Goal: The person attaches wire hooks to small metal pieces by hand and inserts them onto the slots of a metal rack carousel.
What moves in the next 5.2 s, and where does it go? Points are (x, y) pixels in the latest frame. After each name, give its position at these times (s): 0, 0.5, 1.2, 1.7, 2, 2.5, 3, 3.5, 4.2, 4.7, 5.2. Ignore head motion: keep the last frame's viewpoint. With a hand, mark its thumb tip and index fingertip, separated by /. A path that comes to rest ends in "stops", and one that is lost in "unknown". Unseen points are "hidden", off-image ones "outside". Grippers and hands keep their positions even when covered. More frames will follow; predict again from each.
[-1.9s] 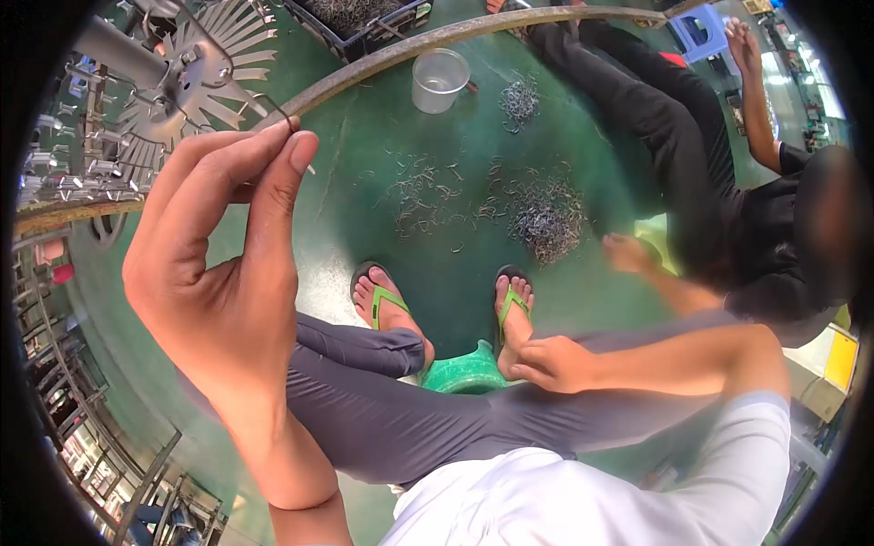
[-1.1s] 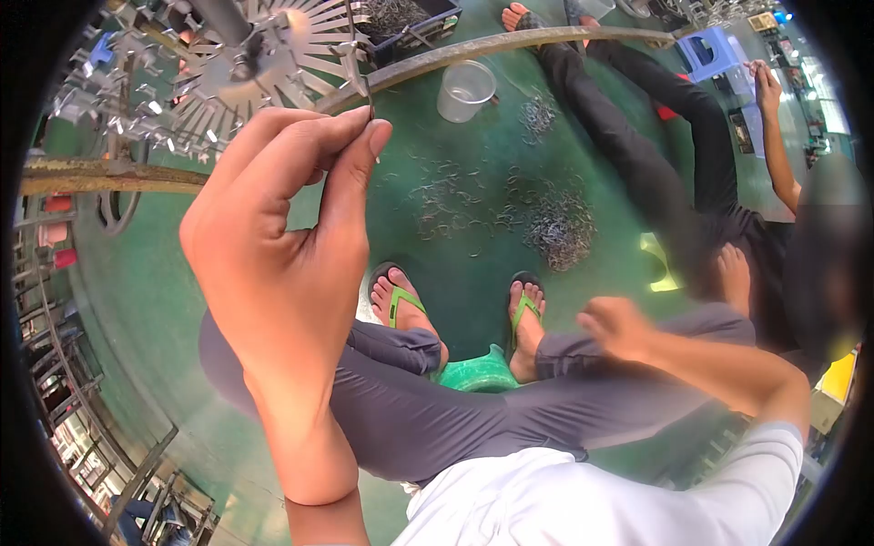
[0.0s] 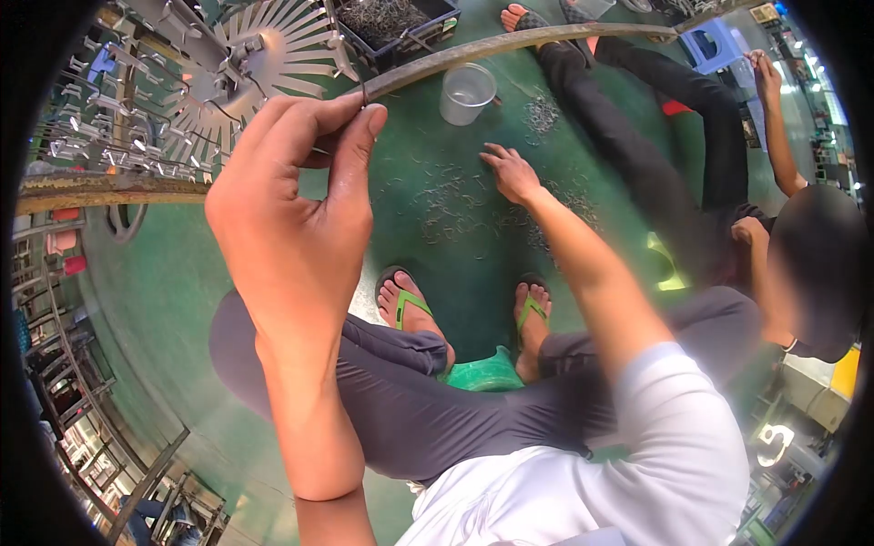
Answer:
small wire hook: hidden hidden hidden (474, 185) (402, 123) (375, 161) (363, 162) (327, 145) (318, 118) (355, 117) (317, 123)
chain of hooked metal pieces: (348, 66) (377, 67) (362, 78) (352, 86) (328, 129) (351, 155) (359, 147) (329, 125) (314, 96) (347, 90) (312, 94)
left hand: (370, 118)/(353, 108) (385, 104)/(372, 91) (399, 91)/(390, 74) (358, 119)/(349, 99) (346, 152)/(321, 125) (358, 179)/(334, 148) (366, 195)/(355, 174) (349, 157)/(337, 171) (349, 138)/(353, 145) (360, 122)/(349, 137) (247, 159)/(269, 141)
right hand: (494, 171)/(489, 160) (488, 188)/(488, 180) (471, 197)/(475, 195) (474, 191)/(479, 187) (419, 147)/(418, 123) (392, 187)/(397, 167) (382, 174)/(375, 146) (353, 148)/(355, 124) (321, 117)/(337, 94) (357, 95)/(370, 77) (324, 114)/(337, 95)

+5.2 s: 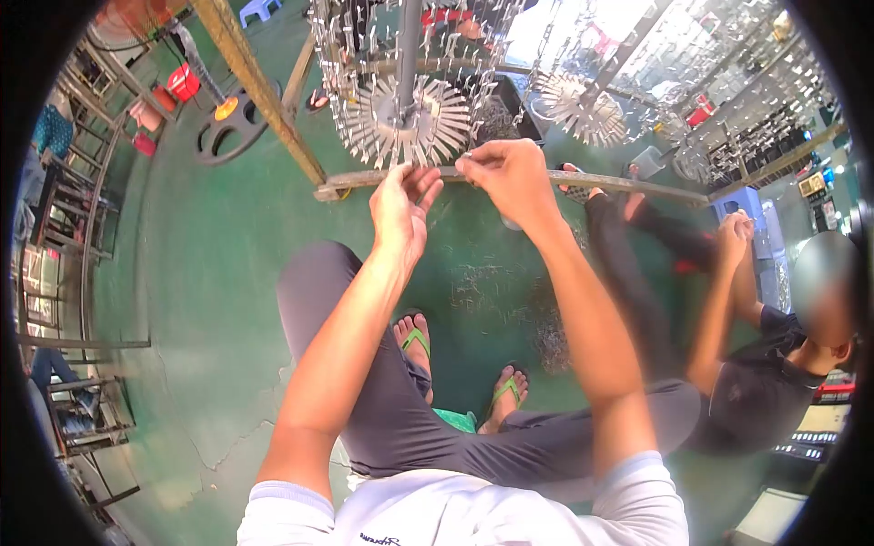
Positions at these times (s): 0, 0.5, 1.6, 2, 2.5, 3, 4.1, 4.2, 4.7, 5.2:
small wire hook: (456, 168) (438, 174) (444, 178) hidden hidden hidden hidden hidden hidden hidden
chain of hooked metal pieces: (462, 153) (441, 161) (449, 164) hidden hidden hidden hidden hidden hidden hidden
left hand: (402, 164)/(415, 164) (403, 164)/(413, 168) (400, 168)/(410, 171) (448, 186)/(443, 176) (476, 189)/(476, 181) (488, 190)/(486, 183) (487, 187)/(486, 180) (487, 190)/(485, 182) (485, 190)/(485, 180) (472, 188)/(467, 174)
right hand: (464, 165)/(470, 160) (446, 170)/(454, 164) (451, 176)/(456, 170) (467, 201)/(472, 194) (480, 207)/(478, 199) (475, 210)/(465, 205) (490, 196)/(484, 187) (486, 214)/(484, 209) (501, 290)/(506, 294) (507, 289)/(512, 296)

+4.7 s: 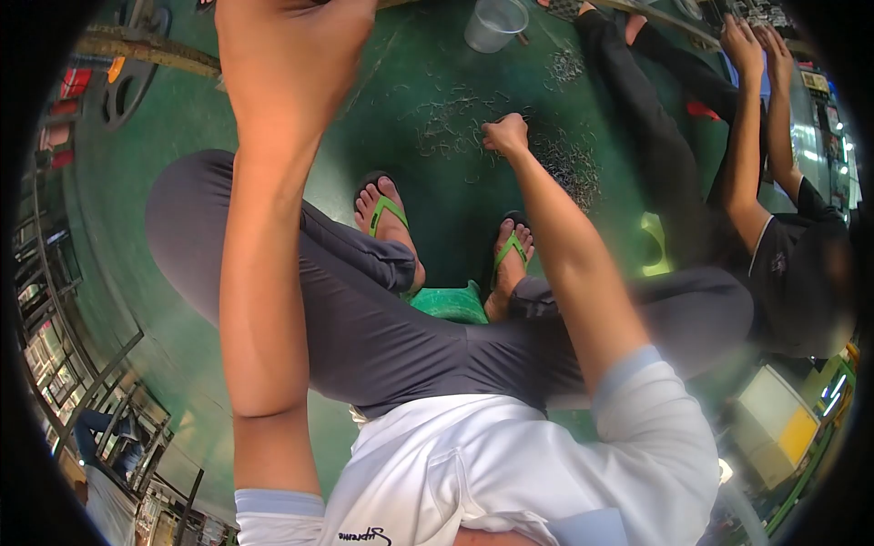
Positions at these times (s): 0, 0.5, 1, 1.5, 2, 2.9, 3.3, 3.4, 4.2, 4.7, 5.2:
small wire hook: hidden hidden (444, 34) outside outside outside outside outside outside outside outside
right hand: (482, 127)/(490, 131) (490, 125)/(498, 133) (446, 48)/(457, 42) (372, 3)/outside (358, 13)/outside outside outside outside outside outside outside

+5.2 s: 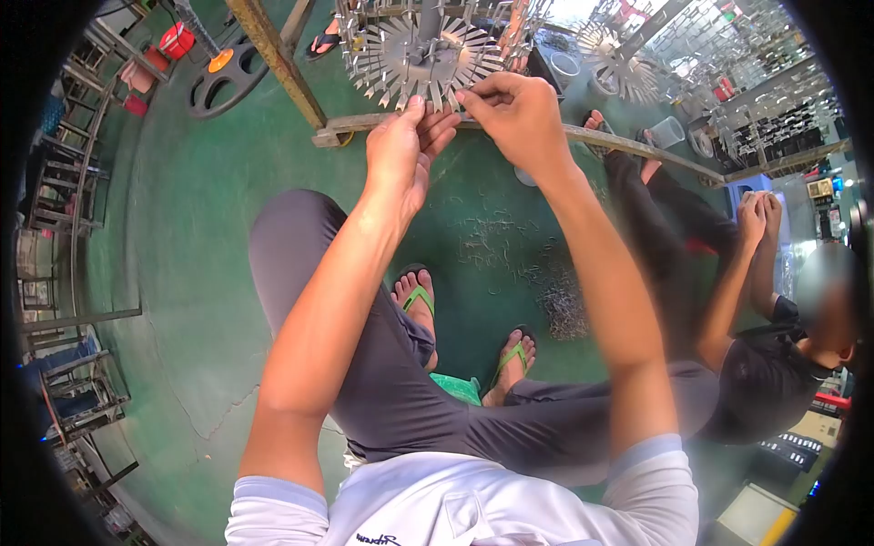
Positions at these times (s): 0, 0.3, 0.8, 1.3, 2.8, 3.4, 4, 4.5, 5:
chain of hooked metal pieces: (463, 85) (460, 88) (487, 56) (475, 82) (543, 52) (582, 76) (581, 73) (573, 87) (557, 89)
left hand: (416, 96)/(432, 107) (413, 98)/(429, 107) (427, 98)/(440, 109) (424, 100)/(439, 109) (424, 95)/(434, 107) (485, 125)/(478, 139) (582, 103)/(574, 93) (567, 109)/(559, 96) (551, 106)/(544, 92)
right hand: (464, 96)/(470, 94) (462, 100)/(468, 98) (480, 73)/(495, 66) (477, 98)/(484, 95) (546, 77)/(546, 71) (579, 103)/(582, 92) (586, 116)/(583, 103) (583, 122)/(585, 113) (581, 123)/(581, 114)

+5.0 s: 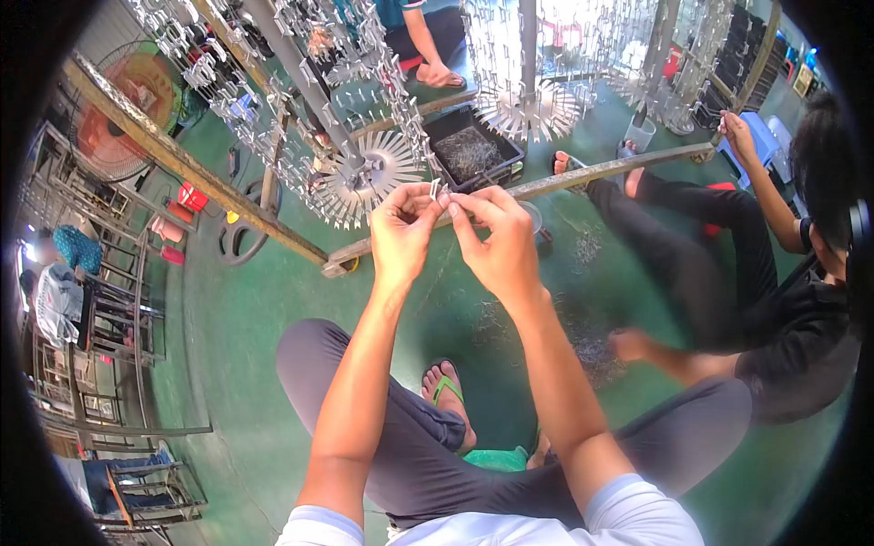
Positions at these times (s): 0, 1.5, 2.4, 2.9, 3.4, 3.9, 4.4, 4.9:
chain of hooked metal pieces: (436, 186) (444, 160) (464, 156) (459, 159) (464, 161) (455, 155) (457, 157) (463, 157)
left hand: (443, 200)/(437, 189) (405, 201)/(402, 197) (414, 136)/(410, 147) (421, 131)/(415, 133) (430, 131)/(422, 134) (397, 176)/(390, 177) (405, 181)/(399, 182) (397, 171)/(387, 167)
right hand: (458, 207)/(459, 198) (456, 192)/(463, 191) (480, 191)/(484, 186) (474, 196)/(480, 189) (477, 196)/(485, 188) (475, 195)/(482, 192) (479, 191)/(486, 190) (482, 187)/(488, 185)

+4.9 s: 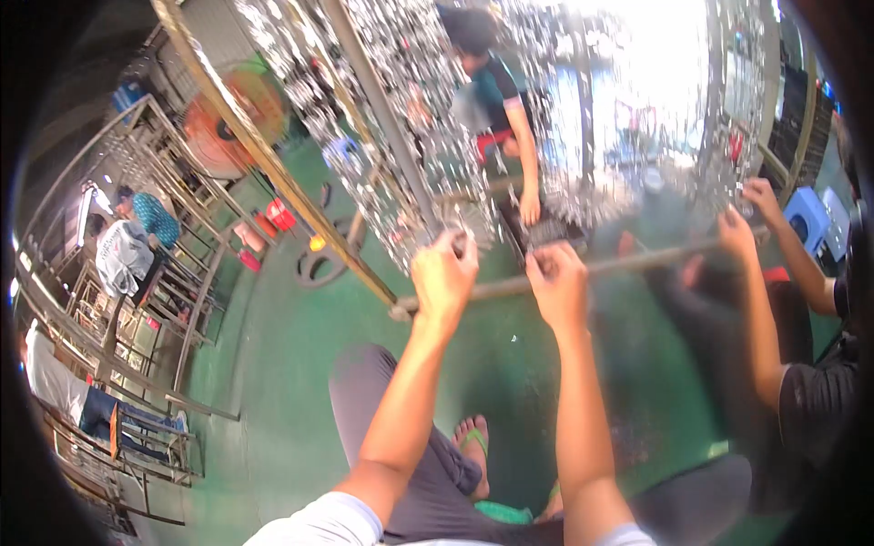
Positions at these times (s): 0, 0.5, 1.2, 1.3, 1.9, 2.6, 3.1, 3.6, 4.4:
chain of hooked metal pieces: (520, 232) (517, 228) (511, 237) (501, 239) (440, 178) (436, 148) (474, 211) hidden hidden
left hand: (466, 237)/(459, 232) (425, 237)/(421, 239) (433, 235)/(428, 221) (433, 236)/(428, 222) (427, 248)/(427, 239) (422, 250)/(421, 247) (451, 281)/(460, 290) (442, 275)/(454, 273) (433, 271)/(446, 272)
right hand: (532, 259)/(538, 258) (523, 253)/(528, 251) (519, 256)/(525, 256) (512, 256)/(517, 254) (444, 195)/(445, 170) (447, 158)/(436, 154) (480, 226)/(481, 222) (492, 273)/(502, 266) (452, 263)/(461, 259)

